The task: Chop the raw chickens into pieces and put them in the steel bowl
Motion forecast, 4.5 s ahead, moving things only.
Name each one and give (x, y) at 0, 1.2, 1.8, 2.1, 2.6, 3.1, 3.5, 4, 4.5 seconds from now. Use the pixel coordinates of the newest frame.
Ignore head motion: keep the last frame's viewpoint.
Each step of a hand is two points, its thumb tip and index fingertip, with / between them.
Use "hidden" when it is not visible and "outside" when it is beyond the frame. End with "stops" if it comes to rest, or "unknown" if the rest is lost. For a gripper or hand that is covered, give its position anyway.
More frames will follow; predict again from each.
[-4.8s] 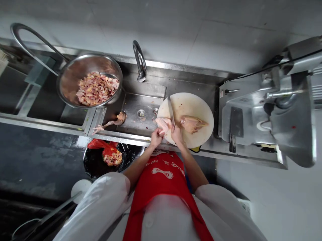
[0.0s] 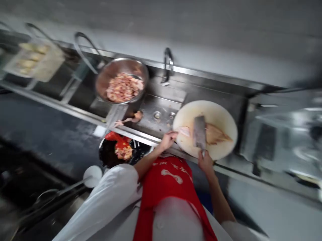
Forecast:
steel cleaver: hidden (198, 121) (232, 88) (189, 124) (206, 104) (191, 127) (188, 121) (196, 110) (192, 127)
left hand: (180, 138)/(183, 136) (179, 139)/(175, 140) (180, 140)/(177, 141) (178, 139)/(175, 140) (174, 137)/(172, 138) (178, 135)/(178, 136) (179, 135)/(178, 135) (171, 131)/(171, 132) (180, 135)/(182, 136)

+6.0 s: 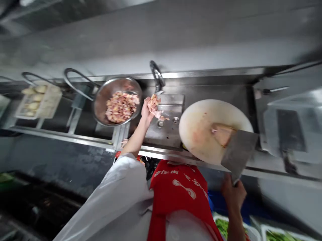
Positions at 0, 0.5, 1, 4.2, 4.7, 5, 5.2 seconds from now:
steel cleaver: hidden (201, 143) (198, 138) (236, 150) (268, 184) (280, 199) (284, 186)

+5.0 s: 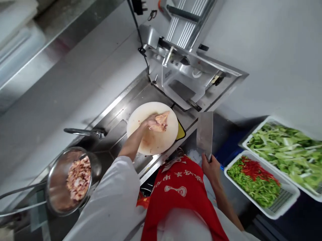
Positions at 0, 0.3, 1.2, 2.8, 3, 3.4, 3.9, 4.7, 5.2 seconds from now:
steel cleaver: (205, 133) (202, 123) (160, 124) (162, 122) (163, 122) (162, 123) (144, 127) (134, 121) (138, 132)
raw chicken breast section: (161, 121) (157, 126) (151, 143) (151, 140) (151, 139) (146, 137) (145, 137) (145, 138) (144, 140)
left hand: (161, 122)/(160, 117) (156, 132)/(156, 125) (149, 140)/(150, 135) (147, 141)/(145, 140) (146, 138)/(146, 138) (140, 142)/(141, 142) (150, 145)/(144, 144) (149, 152)/(148, 153) (149, 153)/(148, 154)
right hand: (203, 154)/(203, 159) (202, 143)/(204, 148) (173, 136)/(175, 135) (174, 135)/(176, 135) (174, 135)/(176, 135) (175, 135)/(177, 134) (159, 136)/(161, 134) (150, 137)/(154, 134) (151, 143)/(156, 140)

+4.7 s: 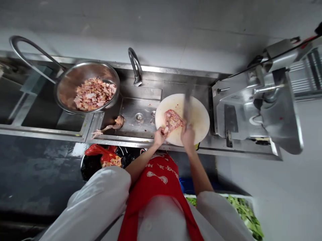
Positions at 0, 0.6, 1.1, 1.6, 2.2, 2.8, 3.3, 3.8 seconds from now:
steel cleaver: (188, 102) (176, 112) (176, 117) (179, 111) (176, 108) (178, 115) (174, 115) (175, 116)
right hand: (187, 126)/(189, 127) (178, 130)/(181, 131) (185, 127)/(187, 128) (181, 128)/(184, 129) (179, 125)/(181, 125) (180, 130)/(182, 131) (176, 134)/(178, 134) (176, 130)/(179, 130)

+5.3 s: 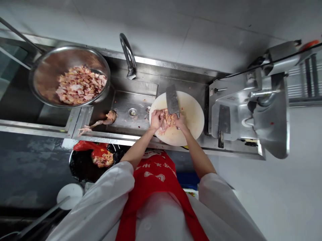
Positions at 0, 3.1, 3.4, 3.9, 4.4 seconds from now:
steel cleaver: (173, 100) (169, 110) (200, 61) (166, 107) (164, 120)
left hand: (163, 116)/(164, 113) (159, 122)/(159, 122) (144, 127)/(144, 126) (159, 120)/(159, 119) (143, 123)/(144, 122)
right hand: (175, 113)/(174, 115) (170, 127)/(170, 129) (172, 120)/(175, 118) (170, 122)/(169, 124) (169, 135)/(171, 137)

